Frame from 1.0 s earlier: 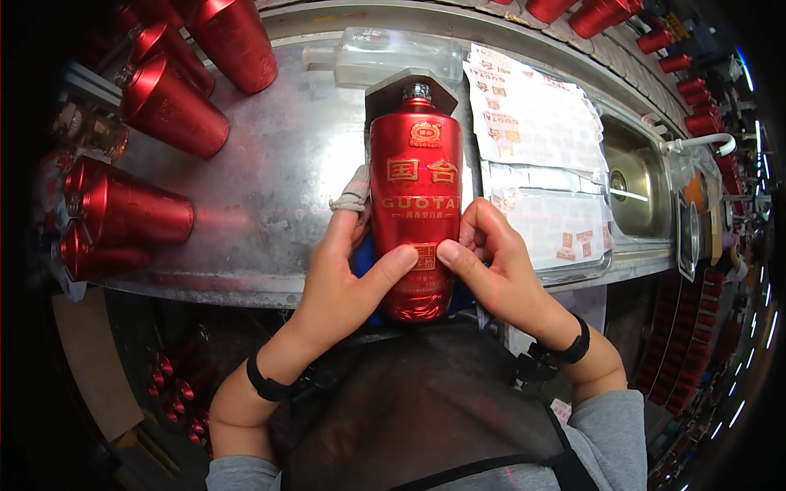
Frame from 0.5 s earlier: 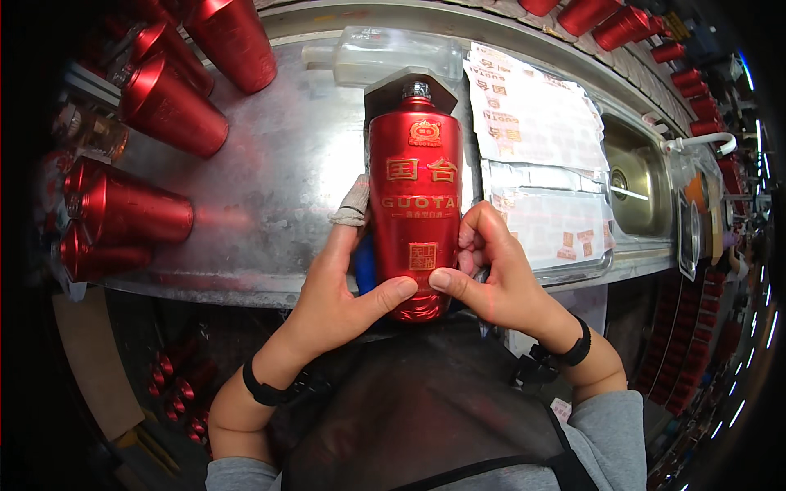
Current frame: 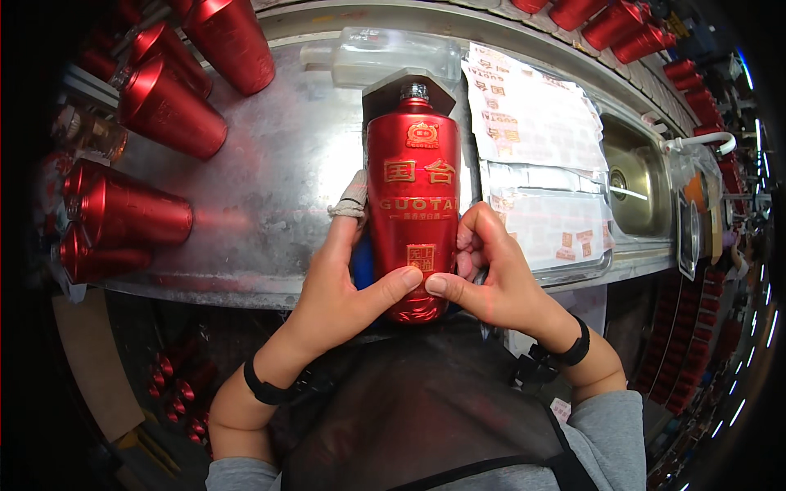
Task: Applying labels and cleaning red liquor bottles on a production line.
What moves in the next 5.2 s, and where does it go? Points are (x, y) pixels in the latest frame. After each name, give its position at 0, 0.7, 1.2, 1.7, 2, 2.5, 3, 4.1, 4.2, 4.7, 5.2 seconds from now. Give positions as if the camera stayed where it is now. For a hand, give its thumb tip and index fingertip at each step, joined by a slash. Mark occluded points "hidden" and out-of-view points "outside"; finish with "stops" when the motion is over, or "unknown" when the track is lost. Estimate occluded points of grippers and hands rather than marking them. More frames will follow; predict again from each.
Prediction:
dark blue scraper card: hidden hidden (499, 241) (473, 237) (446, 312) (469, 319) (483, 270) (501, 271) (498, 275) (490, 284) (500, 247)
left hand: (421, 273)/(375, 173) (408, 266)/(365, 182) (403, 286)/(360, 193) (407, 286)/(364, 192) (407, 304)/(409, 233) (414, 328)/(423, 280) (406, 328)/(414, 285) (401, 317)/(410, 263) (414, 299)/(421, 248) (414, 335)/(419, 291) (429, 301)/(447, 258)
right hand: (426, 286)/(464, 246) (428, 282)/(465, 246) (506, 213)/(507, 194) (458, 240)/(465, 218) (467, 329)/(456, 322) (466, 322)/(470, 316) (466, 274)/(476, 261) (495, 253)/(515, 241) (495, 259)/(517, 245) (486, 272)/(507, 253) (498, 231)/(511, 222)

